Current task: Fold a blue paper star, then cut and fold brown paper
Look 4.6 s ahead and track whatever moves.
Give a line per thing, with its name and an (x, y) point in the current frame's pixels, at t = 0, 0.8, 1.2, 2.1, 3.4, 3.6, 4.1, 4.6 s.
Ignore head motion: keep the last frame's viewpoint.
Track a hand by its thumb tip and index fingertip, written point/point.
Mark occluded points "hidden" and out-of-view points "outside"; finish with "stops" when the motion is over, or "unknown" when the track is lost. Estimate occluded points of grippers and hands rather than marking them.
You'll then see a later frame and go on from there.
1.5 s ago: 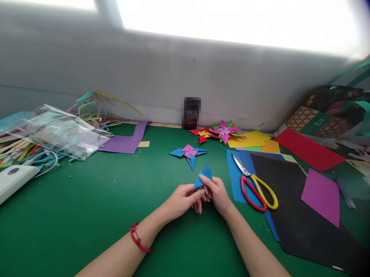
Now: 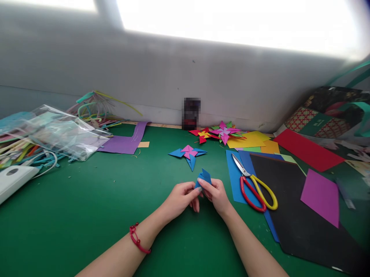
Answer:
small folded blue paper piece: (203, 178) (197, 177) (197, 177) (195, 176) (197, 179) (197, 179) (196, 180) (194, 181)
right hand: (200, 179)/(208, 196) (200, 176)/(201, 188) (199, 177)/(201, 188) (197, 179)/(200, 189) (197, 179)/(203, 197) stops

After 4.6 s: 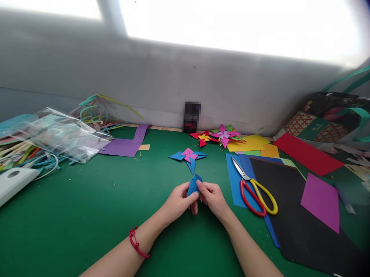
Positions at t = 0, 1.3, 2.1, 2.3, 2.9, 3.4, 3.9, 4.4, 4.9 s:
small folded blue paper piece: (194, 185) (193, 187) (194, 187) (194, 187) (194, 187) (194, 187) (196, 182) (194, 189) (195, 195)
left hand: (201, 193)/(200, 195) (200, 194)/(200, 202) (201, 193)/(199, 202) (201, 193)/(199, 202) (200, 193)/(200, 202) (201, 193)/(200, 202) (197, 185)/(200, 198) (194, 185)/(195, 189) (197, 190)/(195, 195)
right hand: (198, 182)/(203, 199) (197, 183)/(201, 201) (197, 183)/(201, 200) (197, 182)/(201, 200) (197, 182)/(202, 201) (197, 183)/(201, 201) (199, 181)/(203, 194) (200, 184)/(199, 187) (200, 186)/(199, 192)

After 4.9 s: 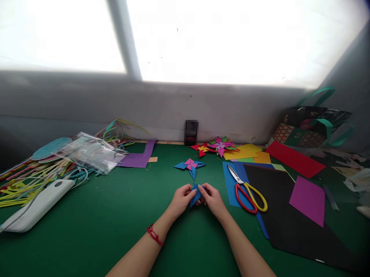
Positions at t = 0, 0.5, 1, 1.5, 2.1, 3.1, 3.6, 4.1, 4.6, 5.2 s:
small folded blue paper piece: (195, 195) (213, 178) (213, 179) (219, 179) (212, 174) (217, 173) (211, 176) (216, 174) stops
blue and pink origami star: (190, 165) (190, 165) (193, 164) (189, 166) (188, 173) (202, 171) (201, 185) (203, 175) (197, 171) (195, 182)
left hand: (197, 190)/(196, 195) (193, 180)/(195, 176) (197, 164)/(192, 160) (186, 166)/(187, 165) (187, 175)/(188, 171) (189, 175)/(197, 174) (199, 192)/(203, 188) (193, 180)/(201, 180) (194, 178)/(196, 175) (189, 173)/(194, 178)
right hand: (200, 187)/(199, 193) (216, 179)/(216, 178) (216, 176)/(216, 174) (222, 176)/(221, 175) (212, 176)/(215, 169) (216, 175)/(221, 177) (212, 179)/(218, 179) (213, 176)/(217, 176) (217, 174)/(220, 173) (217, 174)/(218, 172)

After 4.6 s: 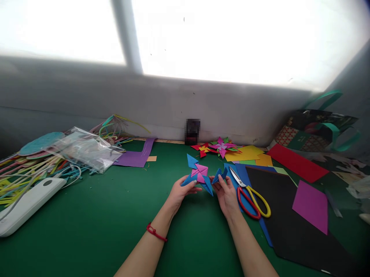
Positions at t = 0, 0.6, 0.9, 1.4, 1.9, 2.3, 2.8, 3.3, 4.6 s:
small folded blue paper piece: (220, 175) (219, 176) (219, 177) (212, 178) (207, 181) (208, 181) (208, 182) stops
blue and pink origami star: (199, 173) (197, 185) (195, 179) stops
right hand: (220, 178)/(223, 176) (220, 177)/(220, 174) (222, 177)/(222, 175) (211, 181)/(211, 179) (206, 184)/(207, 184) (212, 180)/(211, 181) (210, 181)/(211, 186) (208, 181)/(209, 186) (206, 184)/(207, 186)

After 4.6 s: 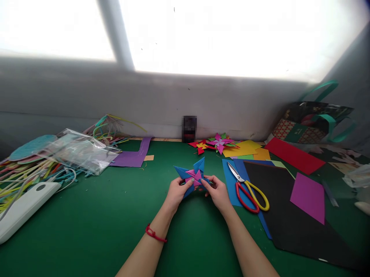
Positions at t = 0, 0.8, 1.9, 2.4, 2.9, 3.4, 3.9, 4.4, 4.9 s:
small folded blue paper piece: (206, 182) (206, 183) (200, 188) (202, 187) (204, 186) (204, 187) (204, 185) (202, 189) (202, 191)
left hand: (193, 179)/(194, 177) (182, 170)/(198, 176) (193, 181)/(193, 180) stops

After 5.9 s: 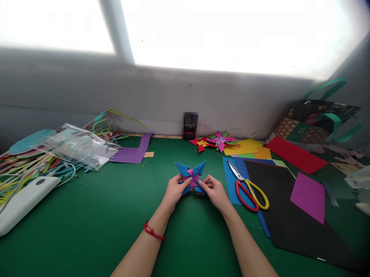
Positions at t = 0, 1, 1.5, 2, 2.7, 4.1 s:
small folded blue paper piece: (199, 188) (200, 182) (200, 183) (199, 185) (203, 175) (203, 188)
left hand: (192, 178)/(192, 173) (191, 174)/(192, 172) (192, 176)/(194, 179) (191, 175)/(192, 178) (192, 174)/(191, 171) (197, 183)/(198, 178)
right hand: (201, 181)/(204, 187) (203, 178)/(204, 182) (202, 178)/(203, 183) (201, 180)/(202, 185) (207, 176)/(206, 173) (204, 182)/(205, 185)

